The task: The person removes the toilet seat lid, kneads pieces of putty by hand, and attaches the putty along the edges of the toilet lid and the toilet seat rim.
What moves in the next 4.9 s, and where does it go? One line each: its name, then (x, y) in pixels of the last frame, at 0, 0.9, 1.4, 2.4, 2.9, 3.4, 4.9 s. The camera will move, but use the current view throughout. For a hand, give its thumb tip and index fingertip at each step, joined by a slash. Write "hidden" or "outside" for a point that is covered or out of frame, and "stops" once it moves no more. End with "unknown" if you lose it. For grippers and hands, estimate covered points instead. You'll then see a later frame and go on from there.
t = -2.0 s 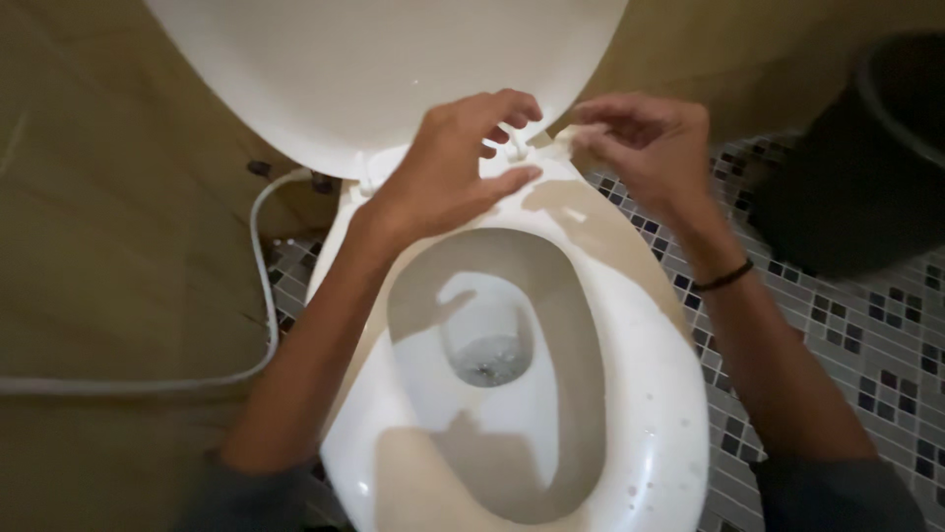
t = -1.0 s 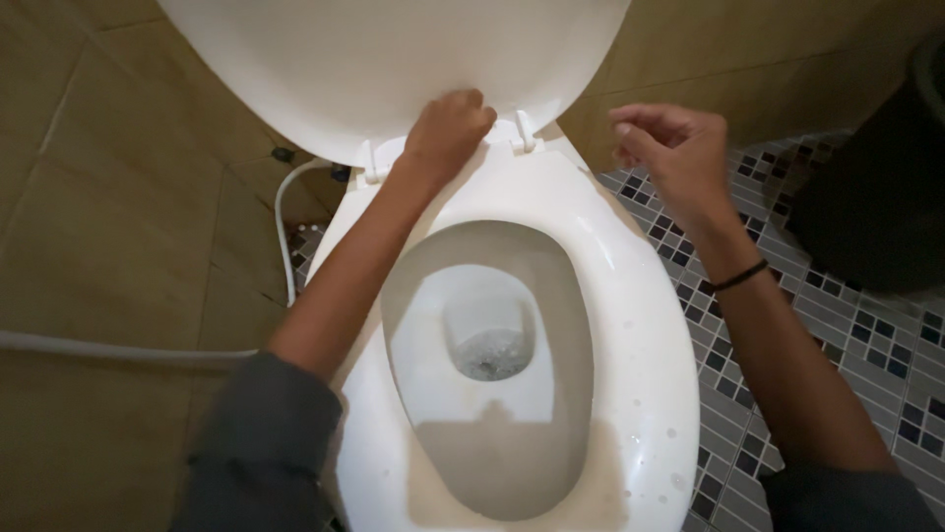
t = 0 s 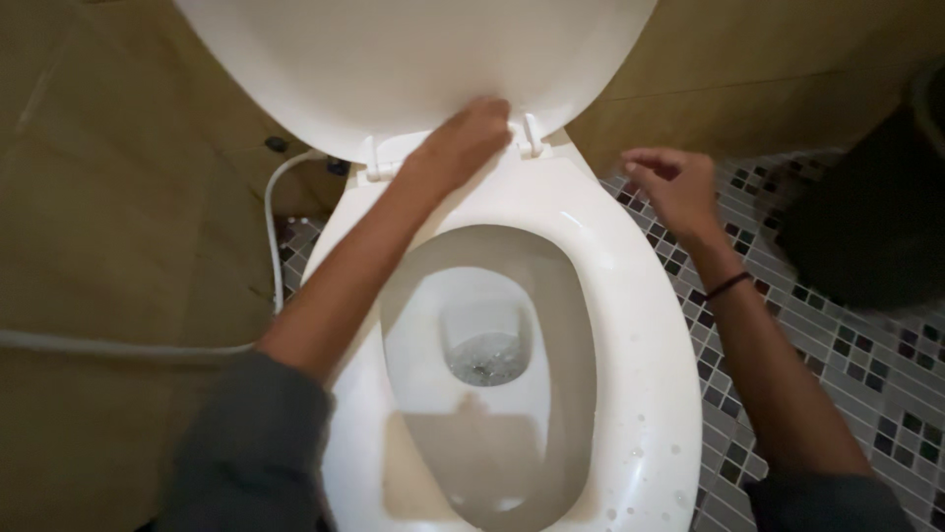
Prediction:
left hand: (496, 134)/(494, 136) (464, 130)/(465, 133) (484, 132)/(486, 136) (392, 141)/(382, 151) (394, 149)/(387, 154) (386, 149)/(384, 156) (696, 248)/(731, 226)
right hand: (634, 167)/(629, 158) (639, 245)/(647, 248) (634, 244)/(636, 242) (544, 181)/(576, 120) (564, 157)/(576, 134) (566, 155)/(567, 137) (890, 74)/(704, 47)

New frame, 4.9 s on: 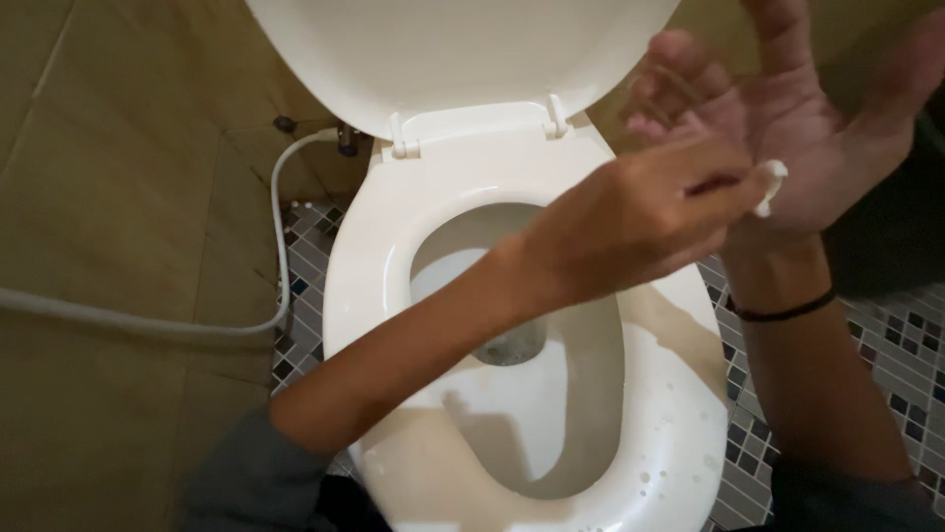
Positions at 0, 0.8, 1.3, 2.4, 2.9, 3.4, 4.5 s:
small white tissue wad: (769, 183) (739, 179) (649, 112) (669, 131) (615, 122) (606, 125) (632, 144)
left hand: (742, 205)/(781, 181) (693, 202)/(708, 196) (622, 150)/(646, 110) (644, 160)/(656, 140) (601, 130)/(605, 103) (586, 119)/(601, 103) (535, 31)/(544, 27)
right hand: (935, 37)/(762, 8) outside (929, 80)/outside (765, 58)/outside (619, 130)/(623, 106) (645, 132)/(634, 120) (629, 150)/(621, 126)

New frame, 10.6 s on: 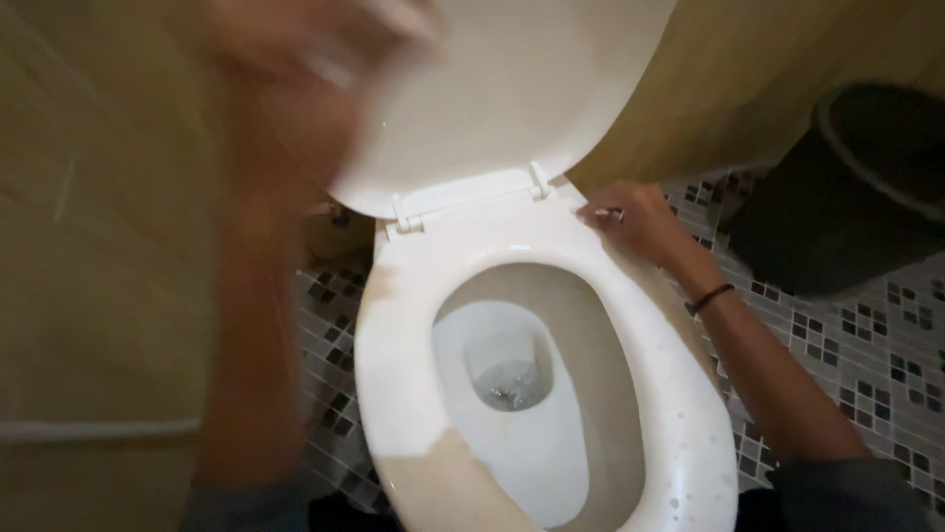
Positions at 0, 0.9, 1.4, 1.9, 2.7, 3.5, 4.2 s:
small white tissue wad: (604, 213) (559, 253) (579, 238) (590, 229) (610, 213) stops
larger crumpled white tissue: hidden (538, 212) (556, 218) (567, 222) (552, 218) stops
right hand: (588, 219)/(583, 212) (566, 265)/(556, 245) (586, 249)/(576, 228) (598, 234)/(592, 217) (573, 221)/(576, 218) (572, 233)/(563, 192) (575, 222)/(578, 200)

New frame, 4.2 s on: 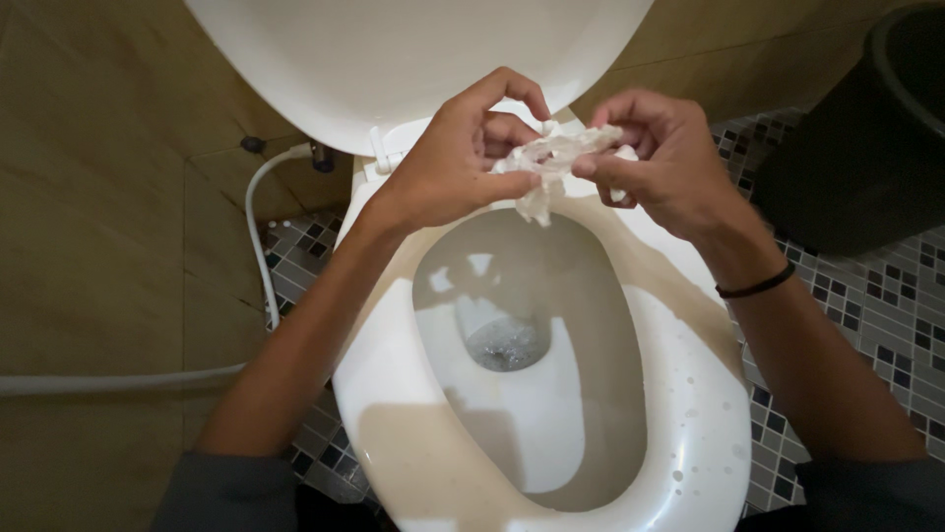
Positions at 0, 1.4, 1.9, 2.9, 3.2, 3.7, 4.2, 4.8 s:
small white tissue wad: (623, 157) (606, 179) (603, 178) (579, 143) (566, 151) hidden hidden hidden
larger crumpled white tissue: (552, 157) (548, 146) (544, 131) (524, 145) (533, 154) (549, 156) (542, 148) (533, 141)
left hand: (536, 184)/(538, 115) (509, 160)/(521, 116) (542, 160)/(532, 137) (521, 171)/(543, 110) (523, 182)/(561, 120) (531, 194)/(573, 121) (539, 152)/(532, 94) (527, 130)/(543, 115)
right hand: (582, 162)/(586, 137) (574, 151)/(573, 130) (579, 140)/(580, 135) (566, 165)/(586, 97) (561, 162)/(593, 85) (551, 184)/(576, 66) (576, 164)/(581, 124) (565, 159)/(565, 135)

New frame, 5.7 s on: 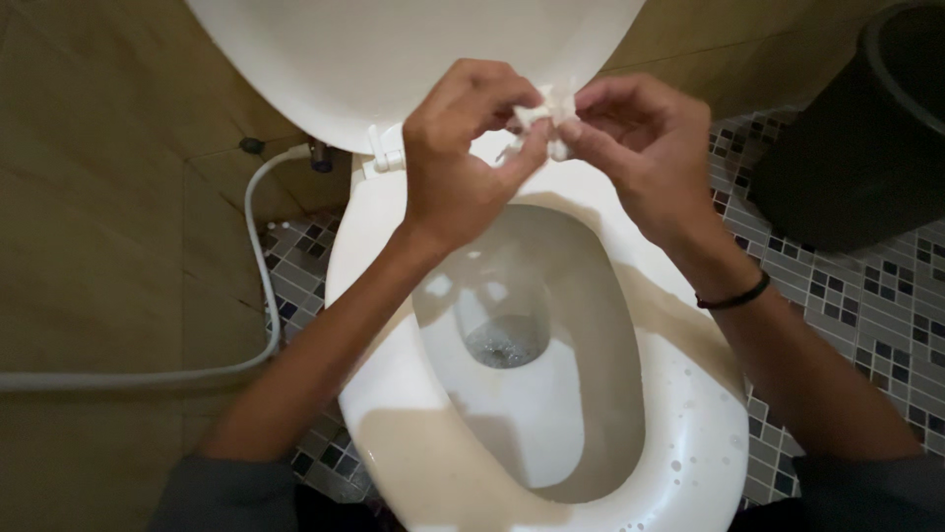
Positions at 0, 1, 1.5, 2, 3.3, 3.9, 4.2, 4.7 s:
larger crumpled white tissue: (546, 120) (583, 119) (570, 111) (604, 117) (589, 173) (595, 154) (596, 132) (589, 143)
left hand: (532, 125)/(524, 97) (559, 181)/(549, 122) (549, 135)/(553, 113) (517, 119)/(503, 86) (474, 163)/(475, 150) (471, 156)/(469, 139) (472, 183)/(465, 163) (452, 256)/(435, 230)
right hand: (569, 130)/(574, 98) (583, 110)/(582, 87) (600, 112)/(577, 77) (597, 122)/(598, 88) (595, 202)/(595, 184) (589, 161)/(581, 128) (588, 147)/(589, 127) (594, 161)/(581, 145)

